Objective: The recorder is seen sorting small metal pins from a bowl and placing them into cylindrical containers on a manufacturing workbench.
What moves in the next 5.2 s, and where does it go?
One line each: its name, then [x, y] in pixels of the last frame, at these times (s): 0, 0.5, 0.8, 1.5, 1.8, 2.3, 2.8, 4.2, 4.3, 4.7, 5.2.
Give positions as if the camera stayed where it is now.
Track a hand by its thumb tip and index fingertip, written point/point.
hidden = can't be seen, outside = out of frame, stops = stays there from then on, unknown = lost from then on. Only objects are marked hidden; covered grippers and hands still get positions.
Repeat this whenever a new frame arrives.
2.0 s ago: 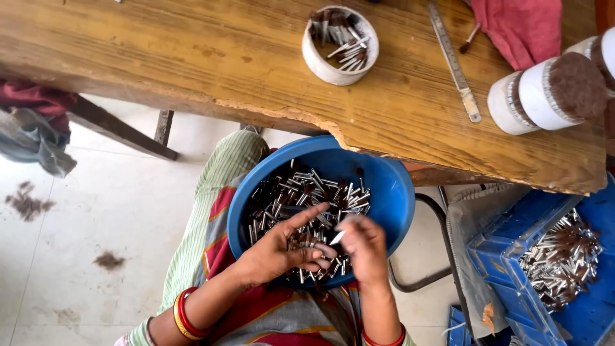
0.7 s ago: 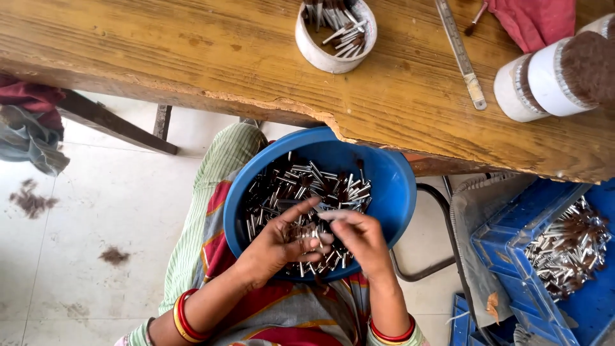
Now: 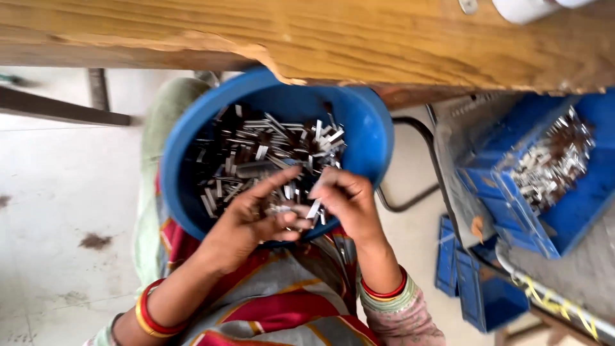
handful of metal brush pins: [285, 209] [274, 195] [263, 186] [276, 199] [277, 200] [274, 202] [273, 192] [271, 194] [271, 194] [282, 198] hidden
left hand: [289, 216]/[293, 170] [268, 185]/[278, 161] [268, 187]/[277, 161] [286, 207]/[284, 148] [288, 210]/[286, 148] [291, 215]/[289, 151] [274, 189]/[277, 166] [285, 205]/[281, 152] [286, 206]/[284, 155] [286, 206]/[285, 153] [329, 204]/[346, 185]
right hand: [317, 195]/[314, 201] [340, 260]/[349, 252] [392, 44]/outside [307, 176]/[306, 178] [317, 169]/[314, 181] [301, 177]/[298, 182] [322, 153]/[312, 170] [290, 190]/[288, 187] [293, 183]/[293, 182] [313, 168]/[309, 176] [281, 148]/[273, 146]

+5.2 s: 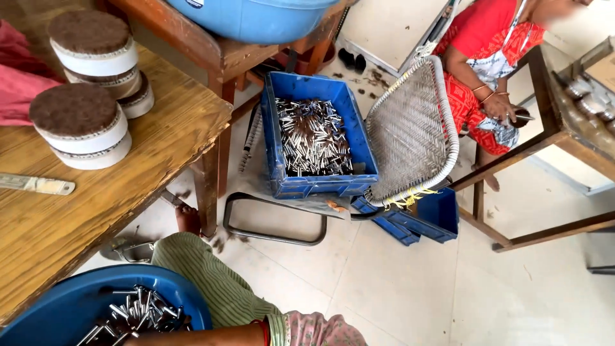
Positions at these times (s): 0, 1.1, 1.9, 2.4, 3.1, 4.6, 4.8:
left hand: [228, 320]/[228, 291] outside outside outside outside outside outside

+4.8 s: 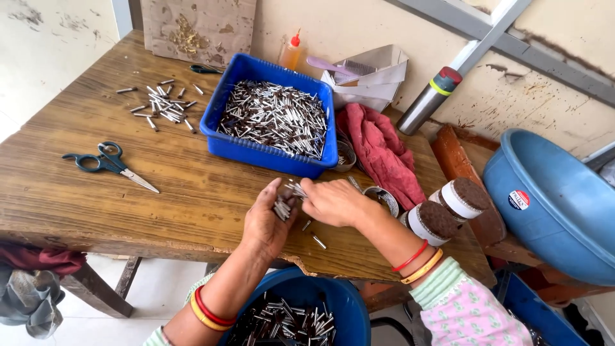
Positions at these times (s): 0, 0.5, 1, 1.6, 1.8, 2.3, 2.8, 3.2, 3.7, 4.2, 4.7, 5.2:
bunch of bristle-tipped metal pins: [284, 204] [269, 203] [258, 198] [263, 214] [265, 220] [285, 277] outside outside outside outside outside outside
left hand: [272, 188]/[280, 179] [254, 186]/[268, 185] [243, 183]/[257, 181] [249, 197]/[263, 195] [252, 204]/[265, 202] [268, 257]/[284, 253] outside/[307, 337] outside/[313, 336] outside/[303, 332] [285, 335]/[296, 332] outside/[307, 336] outside/[307, 342]
right hand: [306, 200]/[313, 190] [317, 206]/[325, 200] [307, 172]/[317, 168] [304, 222]/[317, 222] [307, 226]/[317, 220] [295, 273]/[298, 261] outside/[285, 332] [314, 342]/[305, 330] outside/[288, 329] outside/[292, 345] outside/[291, 331] outside

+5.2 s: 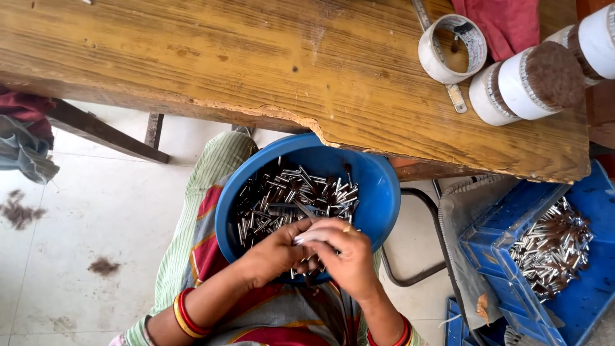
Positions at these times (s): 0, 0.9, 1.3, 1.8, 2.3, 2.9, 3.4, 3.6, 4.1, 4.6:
white tape-roll ring: [452, 49] [452, 49] [452, 49] [452, 49] [486, 36] hidden hidden hidden hidden hidden
bunch of bristle-tipped metal pins: [307, 255] [309, 237] [308, 234] [307, 231] [279, 217] [287, 221] [293, 232] [297, 230] [294, 231] [296, 238]
left hand: [315, 249]/[323, 218] [316, 240]/[325, 215] [306, 253]/[319, 220] [316, 243]/[321, 206] [285, 220]/[291, 204] [294, 226]/[294, 188] [307, 238]/[309, 193] [307, 240]/[308, 192] [305, 241]/[306, 189] [311, 250]/[314, 194]
right hand: [311, 241]/[308, 231] [321, 239]/[317, 229] [289, 269]/[287, 233] [333, 225]/[335, 212] [445, 85]/[453, 71] [340, 217]/[341, 209] [327, 222]/[320, 221] [329, 219]/[323, 218] [327, 223]/[321, 222] [324, 219]/[318, 226]

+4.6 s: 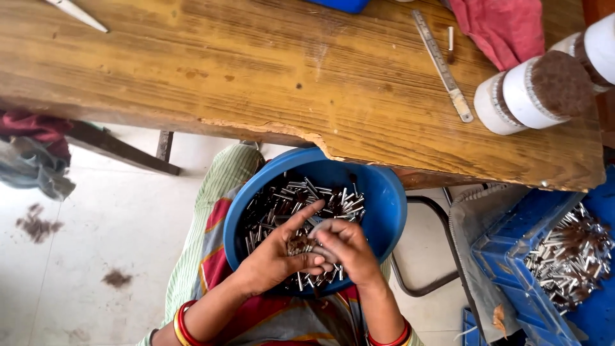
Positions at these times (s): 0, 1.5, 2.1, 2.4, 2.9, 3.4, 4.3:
bunch of bristle-tipped metal pins: [303, 247] [297, 238] [301, 241] [304, 244] [294, 234] [302, 246] [303, 240]
left hand: [319, 260]/[320, 203] [304, 243]/[304, 202] [312, 252]/[311, 200] [316, 255]/[316, 202] [305, 235]/[306, 214] [316, 250]/[316, 206] [307, 238]/[311, 221]
right hand: [331, 227]/[325, 235] [341, 217]/[339, 221] [340, 223]/[337, 233] [337, 225]/[330, 232] [347, 212]/[340, 225] [321, 242]/[317, 236] [355, 221]/[354, 239]

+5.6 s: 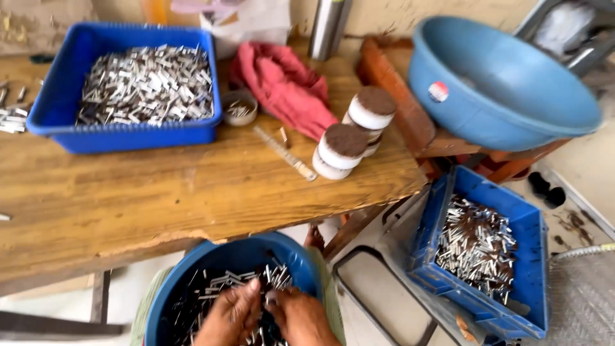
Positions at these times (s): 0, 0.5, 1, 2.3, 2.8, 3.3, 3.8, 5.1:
round brown bristle bundle in white band: [343, 146] [343, 146] [229, 163] [192, 199] [195, 195] [195, 202] [195, 202] [216, 190]
teal-handled scissors: hidden hidden [290, 246] [243, 187] [248, 180] [244, 179] [234, 184] [254, 179]
left hand: [251, 280]/[251, 303] [328, 136]/[316, 107] [252, 189]/[240, 143] [192, 227]/[149, 147] [210, 225]/[169, 155] [199, 228]/[173, 154] [204, 229]/[167, 155] [190, 155]/[229, 166]

